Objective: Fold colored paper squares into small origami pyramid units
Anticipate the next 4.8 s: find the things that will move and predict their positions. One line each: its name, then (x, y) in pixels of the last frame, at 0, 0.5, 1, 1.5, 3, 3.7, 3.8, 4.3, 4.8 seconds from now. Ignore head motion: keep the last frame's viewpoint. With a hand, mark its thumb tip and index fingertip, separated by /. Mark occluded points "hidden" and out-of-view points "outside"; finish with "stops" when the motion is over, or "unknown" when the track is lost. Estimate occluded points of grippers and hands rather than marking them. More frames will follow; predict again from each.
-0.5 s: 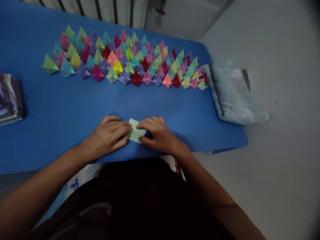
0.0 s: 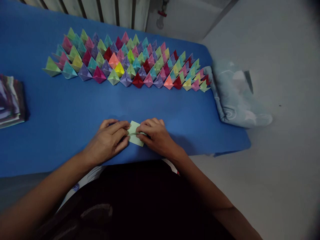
light green origami paper: (135, 134) (135, 133) (135, 134) (135, 133) (135, 133) (132, 124) (135, 126) (141, 132) (140, 121)
left hand: (128, 135)/(128, 136) (129, 132)/(126, 135) (129, 132)/(125, 135) (127, 135)/(135, 133) (132, 124)/(135, 123) (132, 128)/(126, 125) (135, 130)/(130, 125) (139, 132)/(133, 134) (133, 117)/(133, 120)
right hand: (138, 134)/(136, 134) (135, 130)/(137, 133) (136, 129)/(136, 131) (134, 129)/(131, 129) (149, 138)/(145, 134) (151, 133)/(149, 130) (144, 132)/(143, 131) (141, 132)/(137, 130) (144, 122)/(140, 123)

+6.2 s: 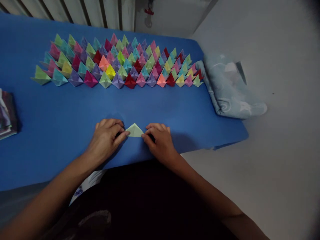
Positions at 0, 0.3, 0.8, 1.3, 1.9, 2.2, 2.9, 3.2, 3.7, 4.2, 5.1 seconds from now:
light green origami paper: (134, 131) (134, 131) (134, 132) (135, 132) (133, 131) (132, 132) (136, 132) (136, 131) (136, 129) (135, 122) (144, 127)
left hand: (128, 132)/(125, 134) (128, 130)/(123, 133) (129, 130)/(124, 131) (126, 141)/(136, 135) (122, 146)/(133, 136) (114, 149)/(124, 138) (133, 135)/(136, 130) (133, 134)/(136, 130) (130, 129)/(138, 123) (127, 125)/(132, 116) (139, 130)/(142, 118)
right hand: (143, 133)/(143, 136) (143, 133)/(144, 137) (143, 132)/(146, 137) (147, 132)/(144, 132) (134, 143)/(131, 130) (134, 143)/(131, 131) (159, 125)/(152, 120) (159, 126)/(152, 122) (159, 126)/(152, 121) (159, 127)/(153, 122) (148, 133)/(145, 128)

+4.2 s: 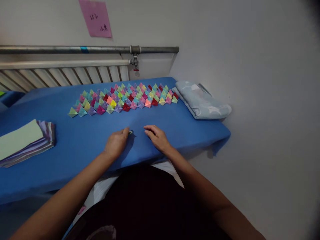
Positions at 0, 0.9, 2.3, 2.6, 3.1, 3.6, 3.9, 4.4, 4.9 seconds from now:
light green origami paper: (130, 132) (134, 131) (133, 137) (135, 141) (139, 139) (132, 141) (129, 137) stops
left hand: (124, 134)/(128, 128) (130, 133)/(132, 126) (134, 136)/(129, 132) (137, 140)/(132, 133) (139, 146)/(135, 152) (133, 139)/(131, 144) (127, 135)/(126, 141) (126, 138)/(123, 142) (125, 138)/(130, 140)
right hand: (145, 131)/(142, 129) (137, 134)/(135, 132) (140, 138)/(137, 135) (135, 134)/(136, 136) (141, 131)/(141, 138) (132, 132)/(134, 137) (131, 137)/(132, 131) (133, 136)/(131, 135) (135, 139)/(129, 139)

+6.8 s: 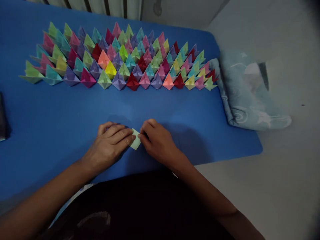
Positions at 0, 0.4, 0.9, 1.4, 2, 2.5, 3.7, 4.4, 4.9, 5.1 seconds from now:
light green origami paper: (135, 139) (135, 140) (130, 141) (139, 133) (135, 139) (134, 142) (135, 139) (136, 139) (139, 136) (136, 128)
left hand: (127, 139)/(136, 137) (133, 136)/(134, 138) (132, 136)/(133, 131) (135, 134)/(132, 131) (132, 142)/(132, 143) (128, 147)/(130, 144) (126, 142)/(133, 140) (132, 143)/(132, 141) (132, 138)/(135, 136) (131, 130)/(133, 131)
right hand: (141, 133)/(141, 136) (144, 133)/(144, 135) (153, 133)/(152, 133) (138, 135)/(140, 139) (137, 142)/(135, 141) (141, 146)/(138, 145) (142, 138)/(141, 141) (144, 146)/(142, 138) (152, 142)/(146, 137) (150, 135)/(145, 132)

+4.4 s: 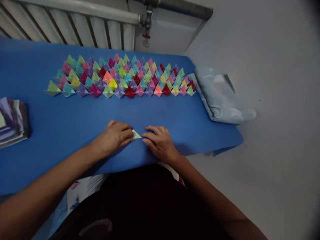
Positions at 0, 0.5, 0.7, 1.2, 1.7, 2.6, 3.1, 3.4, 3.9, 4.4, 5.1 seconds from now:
light green origami paper: (135, 135) (137, 132) (135, 125) (128, 99) (126, 100) (129, 101) (130, 105) (130, 108) (131, 111) (129, 104) (126, 104)
left hand: (132, 138)/(132, 138) (132, 133)/(134, 134) (130, 127)/(132, 129) (129, 98)/(130, 97) (125, 98)/(124, 97) (130, 103)/(126, 109) (131, 105)/(127, 115) (132, 110)/(126, 120) (133, 109)/(128, 120) (129, 104)/(124, 117) (126, 98)/(125, 105)
right hand: (142, 140)/(140, 135) (148, 135)/(143, 132) (146, 129)/(143, 127) (132, 100)/(128, 96) (132, 102)/(124, 100) (130, 97)/(131, 102) (128, 102)/(133, 107) (127, 104)/(130, 108) (126, 105)/(130, 110) (125, 103)/(130, 105) (128, 104)/(132, 109)

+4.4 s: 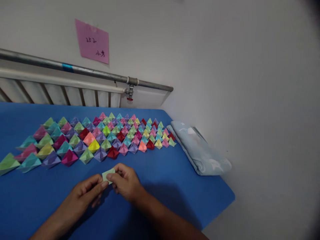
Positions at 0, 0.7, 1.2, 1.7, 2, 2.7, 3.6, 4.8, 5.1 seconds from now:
light green origami paper: (109, 176) (104, 181) (103, 186) (104, 211) (106, 210) stops
left hand: (108, 179)/(99, 196) (105, 175)/(103, 181) (102, 181)/(103, 178) (96, 212)/(105, 209) (99, 219)/(105, 211) (100, 216)/(104, 209) (102, 211)/(103, 209) (103, 200)/(98, 206) (102, 201)/(101, 203)
right hand: (104, 176)/(109, 177) (107, 179)/(111, 184) (107, 183)/(107, 178) (110, 204)/(104, 211) (112, 216)/(104, 210) (109, 212)/(108, 209) (110, 206)/(110, 209) (112, 198)/(115, 205) (113, 198)/(113, 203)

